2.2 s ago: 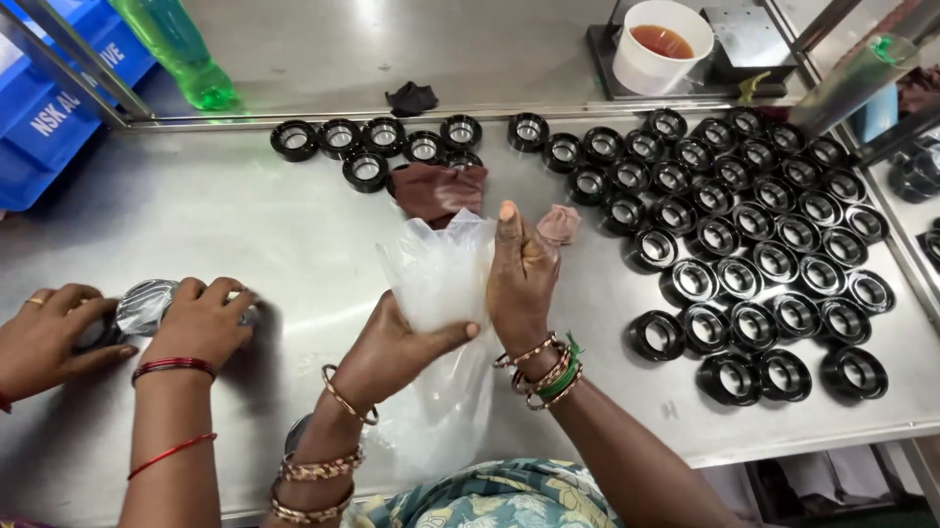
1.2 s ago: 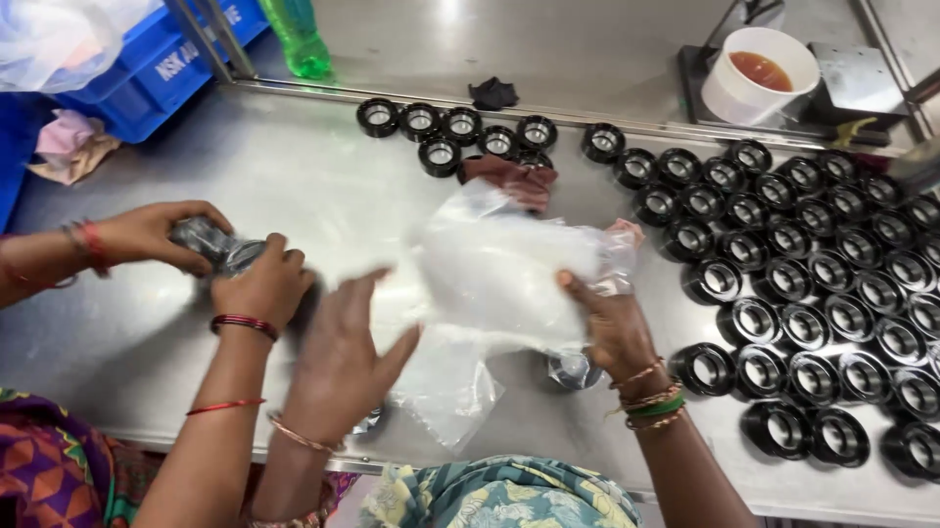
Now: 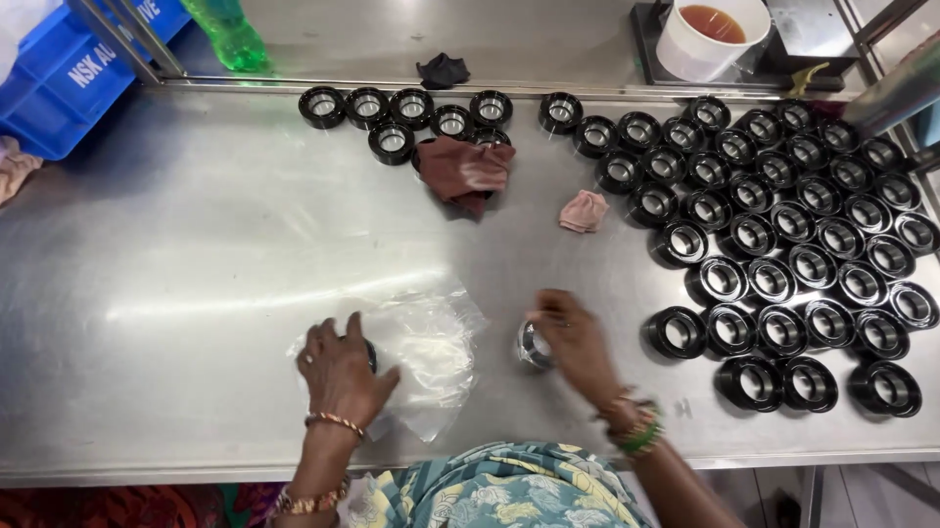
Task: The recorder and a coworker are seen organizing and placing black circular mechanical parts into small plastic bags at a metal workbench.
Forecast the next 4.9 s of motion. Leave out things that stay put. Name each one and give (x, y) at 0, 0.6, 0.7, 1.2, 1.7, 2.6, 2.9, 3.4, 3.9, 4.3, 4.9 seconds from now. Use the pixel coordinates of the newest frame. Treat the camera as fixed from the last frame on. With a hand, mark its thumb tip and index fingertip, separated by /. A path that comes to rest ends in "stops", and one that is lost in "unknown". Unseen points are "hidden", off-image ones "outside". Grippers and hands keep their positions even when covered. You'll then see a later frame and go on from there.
small pink cloth: (583, 211) (583, 211) (583, 211) (583, 211) (583, 211) (583, 211) (589, 188) (628, 285) stops
black ring part: (677, 333) (674, 315) (672, 317) (619, 339) (615, 327) (722, 284) (761, 249) (790, 185) stops
black ring part: (593, 136) (593, 136) (593, 136) (593, 136) (593, 136) (593, 136) (593, 136) (593, 136) (593, 136) (565, 127) hidden
left hand: (398, 371)/(356, 317) (430, 385)/(430, 355) (425, 376)/(427, 367) (448, 364)/(425, 372) (419, 389)/(427, 350) (581, 295)/(571, 276) (603, 220)/(594, 179) (649, 282)/(627, 260) (673, 154)/(665, 117) (625, 163)/(628, 129) unknown
right hand: (528, 315)/(535, 302) (658, 354)/(696, 309) (659, 352)/(692, 303) (603, 371)/(633, 313) (594, 358)/(628, 309) (661, 343)/(666, 287) (679, 316)/(689, 264) (710, 190)/(731, 160) (677, 155)/(690, 130) (627, 166)/(637, 142) (466, 185)/(467, 151)

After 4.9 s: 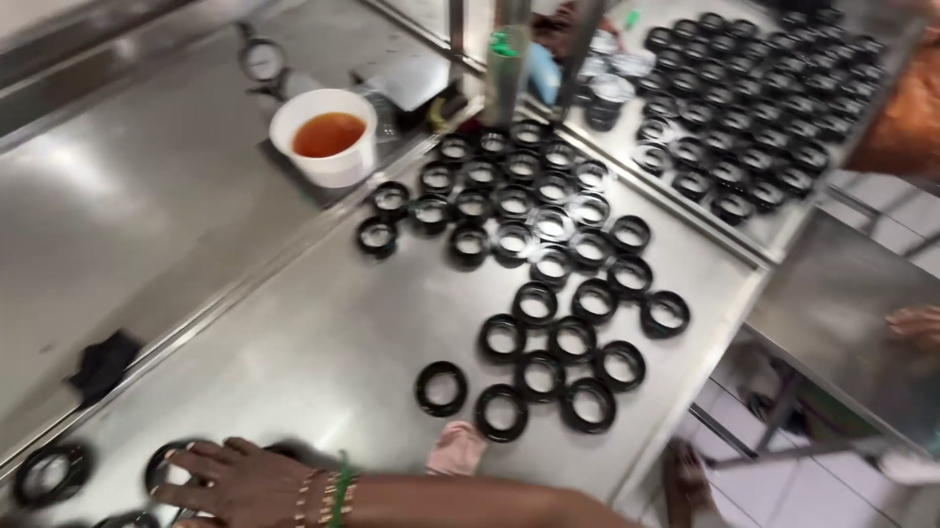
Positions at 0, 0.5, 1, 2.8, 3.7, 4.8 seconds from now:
black ring part: (501, 412) (490, 421) (435, 412) hidden hidden hidden
black ring part: (587, 405) (586, 405) (538, 400) hidden hidden hidden
black ring part: (664, 312) (656, 315) (610, 336) hidden hidden hidden
right hand: (209, 516)/(187, 472) (580, 313)/(585, 269) (524, 331)/(543, 278) (568, 185)/(576, 153) (555, 192)/(555, 164) (412, 351)/(396, 315)

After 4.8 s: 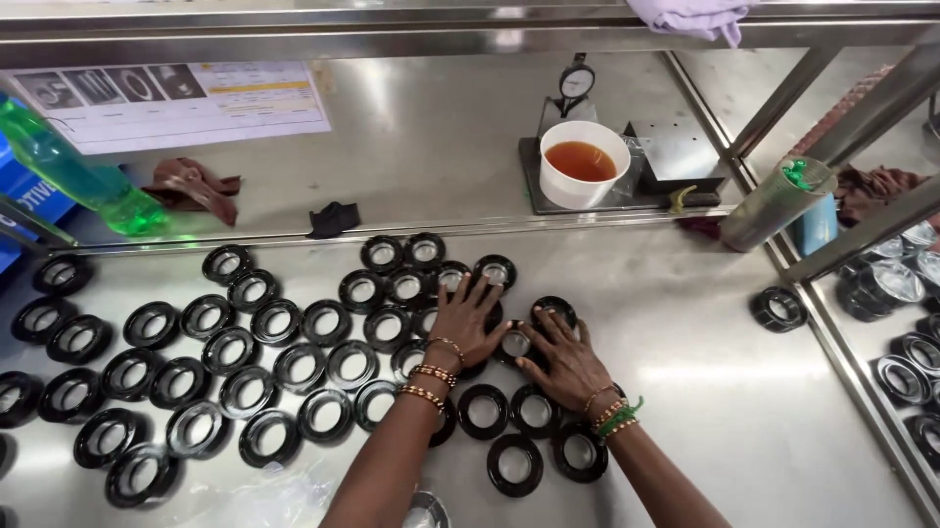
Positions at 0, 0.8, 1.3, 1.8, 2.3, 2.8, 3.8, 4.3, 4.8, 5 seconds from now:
plastic-wrapped black ring: (423, 513) (423, 513) (423, 513) (423, 513) outside outside outside stops
small pink cloth: hidden hidden hidden hidden outside outside (602, 377) (708, 294) stops
black ring part: (777, 308) (777, 308) (698, 336) (540, 328) (521, 334) stops
left hand: (510, 326)/(500, 283) (386, 295)/(365, 262) (611, 476)/(583, 379) (529, 404)/(492, 326) outside outside outside outside outside outside
right hand: (518, 362)/(524, 324) (677, 254)/(711, 227) (675, 344)/(698, 316) (515, 350)/(531, 316) outside/(395, 479) outside/(433, 493) (591, 400)/(584, 374) (369, 523)/(376, 454) (349, 522)/(365, 443) (349, 518)/(376, 436)

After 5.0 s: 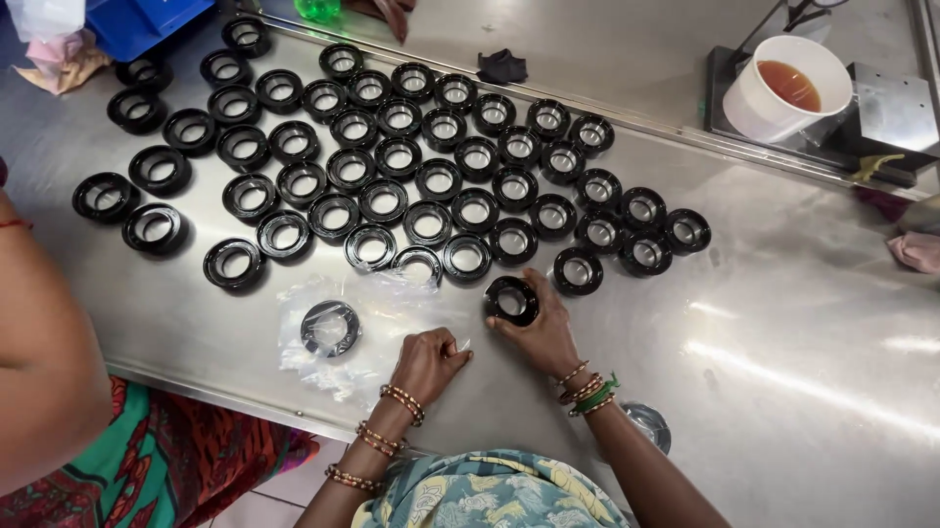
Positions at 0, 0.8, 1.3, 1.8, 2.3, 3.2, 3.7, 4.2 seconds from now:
stack of clear plastic bags: (367, 337) (367, 337) (367, 337) (367, 337) (383, 344) (400, 353) (403, 361) (401, 348)
plastic-wrapped black ring: (331, 329) (331, 329) (331, 329) (331, 329) (321, 330) (311, 357) stops
plastic-wrapped black ring: (643, 430) (643, 430) (643, 430) (643, 430) (643, 430) (643, 430) (643, 430) (614, 403)
left hand: (467, 354)/(449, 359) (460, 349)/(449, 351) (419, 359)/(410, 346) (440, 396)/(418, 333) (353, 344)/(345, 331) (361, 262)/(383, 290) (454, 391)/(433, 360) (449, 408)/(432, 372)
right hand: (492, 323)/(529, 269) (492, 325)/(521, 279) (474, 291)/(473, 267) (442, 305)/(449, 274) (410, 275)/(418, 243) (379, 249)/(394, 291) (508, 262)/(485, 290) (597, 394)/(618, 370)

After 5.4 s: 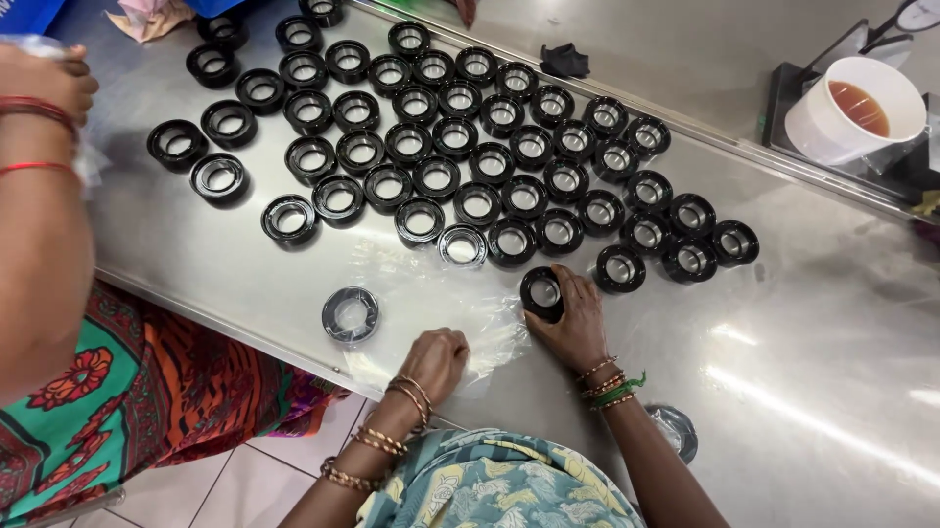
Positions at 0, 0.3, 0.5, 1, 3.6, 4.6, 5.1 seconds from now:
maroon cloth: outside outside outside outside outside (459, 18) (450, 315)
black ring part: (543, 292) (545, 292) (546, 292) (546, 289) (541, 317) stops
left hand: (461, 352)/(460, 356) (468, 353)/(462, 352) (473, 358)/(461, 356) (471, 350)/(467, 351) (128, 206)/(120, 198) (91, 227)/(93, 213) (409, 344)/(386, 302)
right hand: (526, 314)/(556, 264) (525, 312)/(557, 265) (526, 312)/(558, 264) (527, 309)/(558, 262) (721, 309)/(733, 300) (463, 21)/(458, 16) (481, 328)/(481, 320)

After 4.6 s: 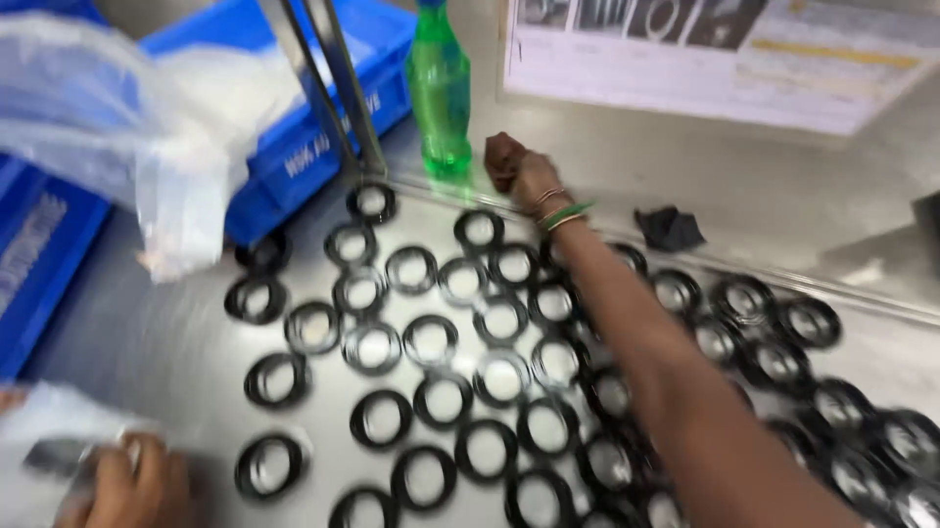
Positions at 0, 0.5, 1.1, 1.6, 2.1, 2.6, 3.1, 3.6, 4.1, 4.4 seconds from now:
maroon cloth: (507, 161) outside outside outside outside outside outside outside outside outside
left hand: (126, 475)/(129, 458) outside outside/(507, 522) outside/(506, 519) outside/(502, 516) outside outside outside outside outside
right hand: (517, 169)/(510, 164) outside outside outside outside outside outside outside outside outside

